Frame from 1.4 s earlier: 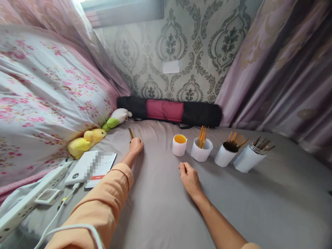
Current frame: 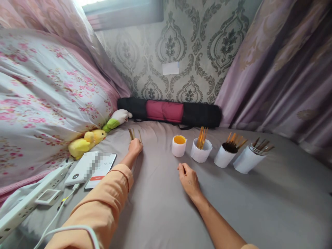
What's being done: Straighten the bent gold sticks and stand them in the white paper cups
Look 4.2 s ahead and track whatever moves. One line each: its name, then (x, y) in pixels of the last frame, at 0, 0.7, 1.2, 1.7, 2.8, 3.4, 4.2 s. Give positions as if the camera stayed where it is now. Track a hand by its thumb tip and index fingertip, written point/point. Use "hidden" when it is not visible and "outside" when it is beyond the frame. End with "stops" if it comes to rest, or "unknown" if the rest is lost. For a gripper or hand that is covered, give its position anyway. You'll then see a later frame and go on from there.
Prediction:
gold stick with flat brush tip: hidden hidden (141, 137) (144, 139) (153, 148) (158, 153) (161, 152)
left hand: (142, 144)/(141, 145) (142, 141)/(142, 143) (145, 141)/(145, 142) (142, 140)/(148, 142) (159, 156)/(159, 151) (166, 164)/(166, 159) (169, 169)/(170, 163)

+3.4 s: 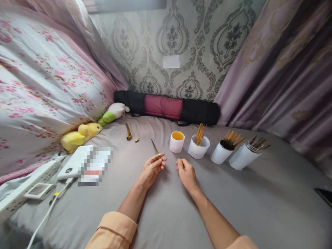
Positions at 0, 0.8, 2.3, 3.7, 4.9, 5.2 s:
gold stick with flat brush tip: (156, 149) (159, 148) (171, 150) (186, 162) (188, 160) (187, 158)
left hand: (164, 160)/(164, 155) (167, 165)/(168, 159) (165, 166)/(171, 160) (163, 166)/(168, 160) (167, 163)/(170, 164) (169, 166)/(171, 165)

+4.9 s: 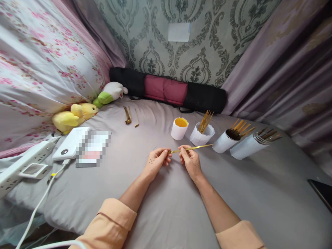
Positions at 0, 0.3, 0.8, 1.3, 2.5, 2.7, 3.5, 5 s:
gold stick with flat brush tip: (191, 148) (190, 145) (188, 144) (189, 145) (191, 147) (192, 147) (199, 145) (227, 123)
left hand: (169, 150)/(171, 150) (171, 153)/(173, 152) (176, 160)/(178, 156) (178, 163)/(181, 159) (178, 164)/(181, 161) (178, 164)/(181, 161) (176, 161)/(180, 159) (172, 157)/(176, 155)
right hand: (182, 149)/(179, 149) (184, 148)/(180, 148) (185, 147)/(181, 148) (187, 146)/(183, 148) (208, 130)/(202, 132) (210, 131)/(204, 134) (222, 128)/(217, 133) (253, 107)/(245, 111)

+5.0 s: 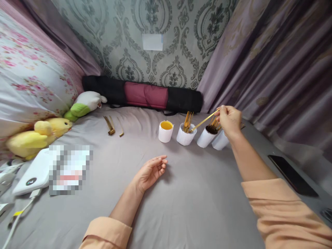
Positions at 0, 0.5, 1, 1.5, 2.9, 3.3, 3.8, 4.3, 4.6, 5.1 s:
gold stick with flat brush tip: (204, 120) (200, 121) (196, 123) (193, 124) stops
right hand: (222, 105)/(216, 109) (212, 106)/(208, 110) (202, 109)/(200, 113) (197, 112)/(195, 116) (194, 117)/(191, 120) (197, 117)/(194, 118) (202, 121)/(197, 121) (194, 134)/(189, 136) (177, 145)/(173, 150) (174, 149)/(170, 155)

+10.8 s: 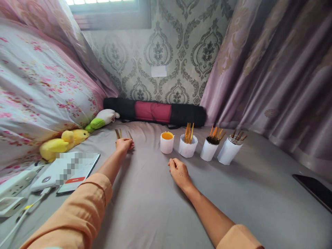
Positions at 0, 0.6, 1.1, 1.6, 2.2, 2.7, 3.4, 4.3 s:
gold stick with flat brush tip: (130, 137) (134, 142) (140, 147) (144, 152) (147, 147) (162, 143) (168, 155) (172, 158)
left hand: (132, 141)/(133, 141) (140, 147)/(140, 145) (148, 153)/(148, 150) (153, 159)/(155, 157) (154, 167)/(158, 162) (152, 169)/(158, 165) (154, 172)/(159, 166) (154, 174)/(160, 169)
right hand: (171, 160)/(168, 166) (171, 160)/(168, 167) (170, 160)/(168, 166) (170, 160)/(168, 167) (169, 161)/(167, 166) (168, 162)/(165, 161) (165, 164)/(164, 161) (167, 161)/(166, 162)

